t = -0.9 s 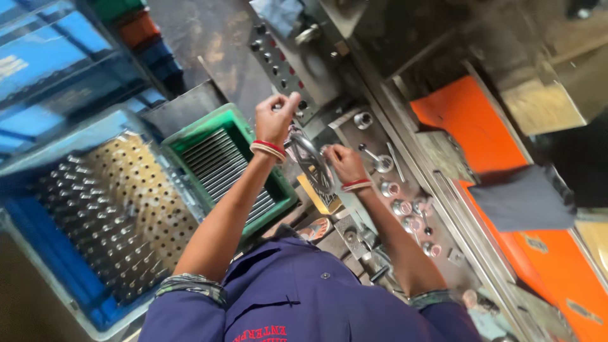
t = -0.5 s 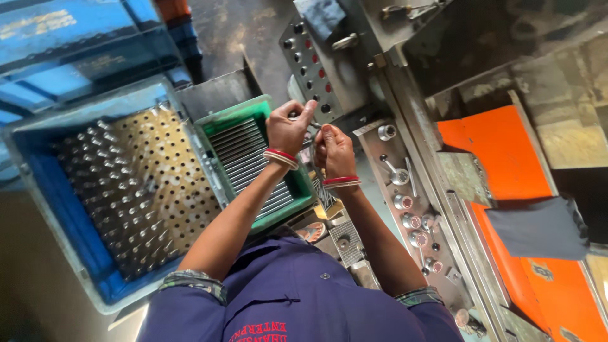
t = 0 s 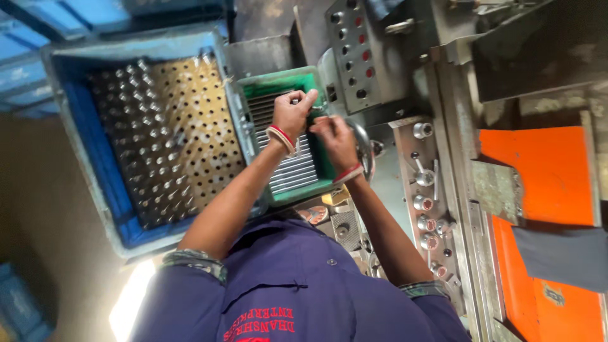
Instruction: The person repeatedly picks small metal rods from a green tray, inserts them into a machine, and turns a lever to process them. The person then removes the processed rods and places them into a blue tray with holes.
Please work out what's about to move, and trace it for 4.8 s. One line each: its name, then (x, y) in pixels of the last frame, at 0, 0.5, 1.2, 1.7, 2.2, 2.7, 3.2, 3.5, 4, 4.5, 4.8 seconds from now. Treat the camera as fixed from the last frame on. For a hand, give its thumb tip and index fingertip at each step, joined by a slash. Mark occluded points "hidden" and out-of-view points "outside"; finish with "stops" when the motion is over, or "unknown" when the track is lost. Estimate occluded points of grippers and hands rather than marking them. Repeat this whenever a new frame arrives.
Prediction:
small shiny steel rod: (304, 105) (199, 93) (226, 74) (295, 137) (320, 142) (317, 170) (326, 172) (298, 150) (240, 171) hidden hidden
small shiny steel rod: hidden (288, 158) (318, 145) (326, 155) (329, 191) (345, 198) (334, 235) (350, 209) (358, 250) (371, 288) (369, 292)
left hand: (318, 93)/(312, 110) (209, 80)/(199, 90) (219, 62)/(210, 73) (269, 103)/(272, 119) (325, 136)/(326, 136) (334, 165)/(328, 176) (349, 172)/(339, 187) (310, 144)/(305, 141) (246, 177)/(240, 166) (283, 191)/(282, 173) (283, 191)/(283, 173)
right hand: (320, 125)/(319, 131) (302, 156)/(298, 154) (309, 147)/(310, 138) (321, 158)/(323, 165) (320, 196)/(329, 192) (337, 206)/(339, 200) (338, 211)/(339, 234) (358, 202)/(350, 220) (365, 245)/(355, 257) (372, 285)/(362, 287) (372, 292)/(361, 293)

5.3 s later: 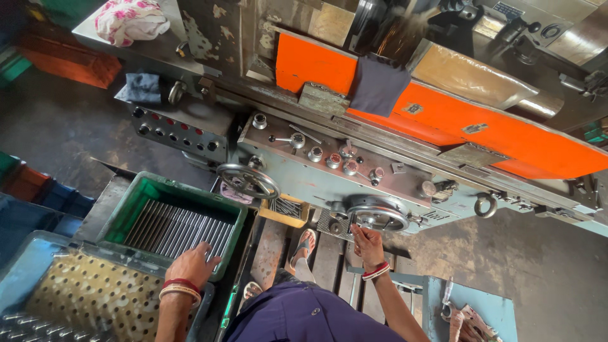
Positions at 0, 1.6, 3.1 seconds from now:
small shiny steel rod: (354, 229) hidden (411, 31)
left hand: (219, 257)/(206, 248) (408, 53)/(404, 51) (410, 12)/(412, 18)
right hand: (355, 226)/(356, 241) outside unknown

